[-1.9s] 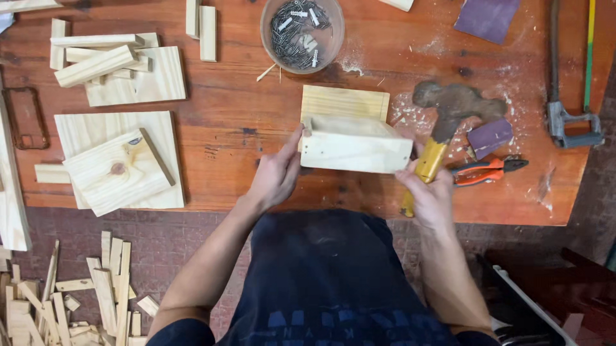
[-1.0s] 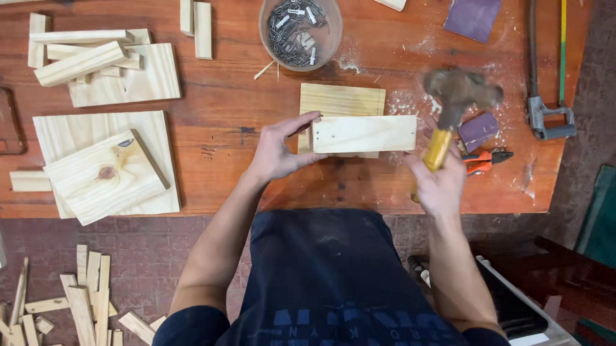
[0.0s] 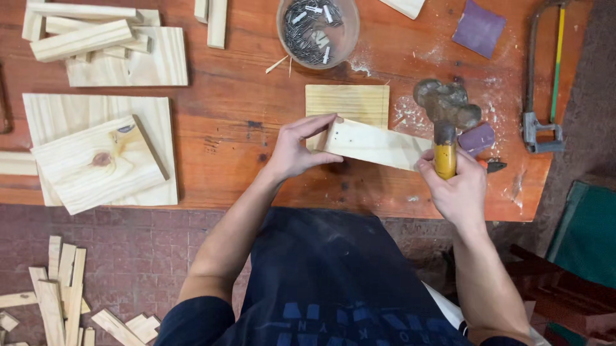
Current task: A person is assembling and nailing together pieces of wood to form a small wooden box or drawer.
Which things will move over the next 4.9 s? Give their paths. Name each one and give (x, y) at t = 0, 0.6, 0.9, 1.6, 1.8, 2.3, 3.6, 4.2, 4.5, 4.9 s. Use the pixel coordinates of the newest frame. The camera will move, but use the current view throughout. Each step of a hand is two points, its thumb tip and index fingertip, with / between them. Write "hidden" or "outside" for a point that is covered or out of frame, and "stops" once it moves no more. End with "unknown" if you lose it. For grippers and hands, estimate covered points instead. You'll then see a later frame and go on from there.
hammer with yellow handle: (445, 139) (454, 109) (440, 143) (388, 147) (367, 158) (466, 135) (442, 131) stops
four-sided wooden box frame: (375, 145) (381, 125) (378, 128) (380, 126) (379, 126) (381, 126) (362, 100) (358, 96) (359, 124) (351, 110)
left hand: (342, 161)/(336, 115) (347, 146)/(338, 103) (345, 151)/(345, 108) (341, 152)/(338, 109) (344, 151)/(341, 109) (348, 154)/(339, 101) (329, 150)/(323, 130) (341, 175)/(341, 147) (297, 127)/(296, 120) (315, 145)/(305, 135)
right hand: (419, 160)/(425, 161) (428, 138)/(432, 139) (424, 162)/(435, 175) (389, 181)/(395, 171) (381, 190)/(384, 171) (441, 157)/(434, 177) (391, 146)/(402, 116) (415, 116)/(410, 101) (408, 104)/(398, 91) (399, 86)/(406, 83)

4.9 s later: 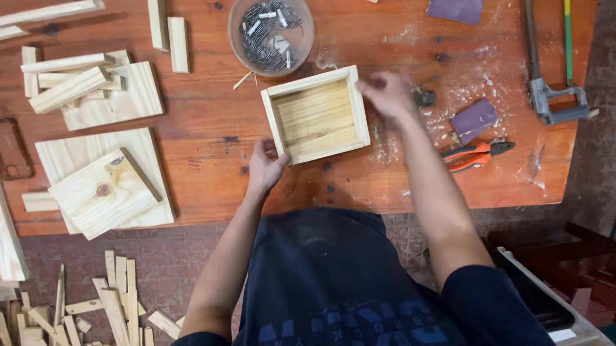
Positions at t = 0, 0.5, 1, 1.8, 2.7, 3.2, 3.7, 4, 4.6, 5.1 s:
four-sided wooden box frame: (316, 114) (318, 119) (320, 117) (320, 116) (320, 114) (321, 117) (320, 124) (329, 126) (323, 123) (320, 123)
left hand: (286, 154)/(277, 145) (288, 154)/(281, 142) (288, 148)/(279, 130) (287, 162)/(286, 154) (281, 155)/(286, 156) (283, 161)/(288, 155) (285, 118)/(281, 119) (248, 129)/(272, 120) (288, 137)/(275, 119) (286, 130)/(276, 111)
right hand: (359, 83)/(371, 77) (359, 121)/(364, 117) (360, 121)/(365, 116) (358, 157)/(355, 150) (358, 156)/(354, 150) (357, 156)/(354, 151) (355, 123)/(361, 126) (414, 126)/(385, 116) (359, 134)/(369, 113) (354, 139)/(363, 125)

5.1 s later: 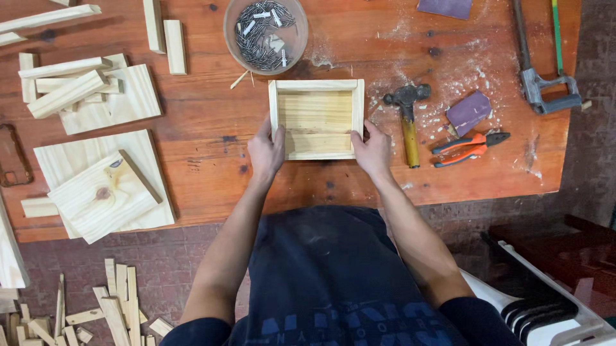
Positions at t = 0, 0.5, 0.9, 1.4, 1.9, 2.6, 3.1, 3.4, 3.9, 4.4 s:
left hand: (283, 127)/(272, 109) (282, 128)/(274, 112) (286, 107)/(267, 88) (278, 99)/(267, 79) (279, 103)/(269, 81) (280, 102)/(271, 79) (279, 102)/(271, 80) (278, 101)/(270, 79) (278, 99)/(270, 80) (277, 103)/(250, 83)
right hand: (351, 134)/(359, 120) (352, 133)/(365, 122) (335, 97)/(351, 70) (289, 91)/(286, 83) (287, 87)/(287, 85) (289, 85)/(288, 84) (292, 93)/(289, 85) (354, 72)/(364, 65) (341, 99)/(360, 70) (365, 98)/(372, 93)

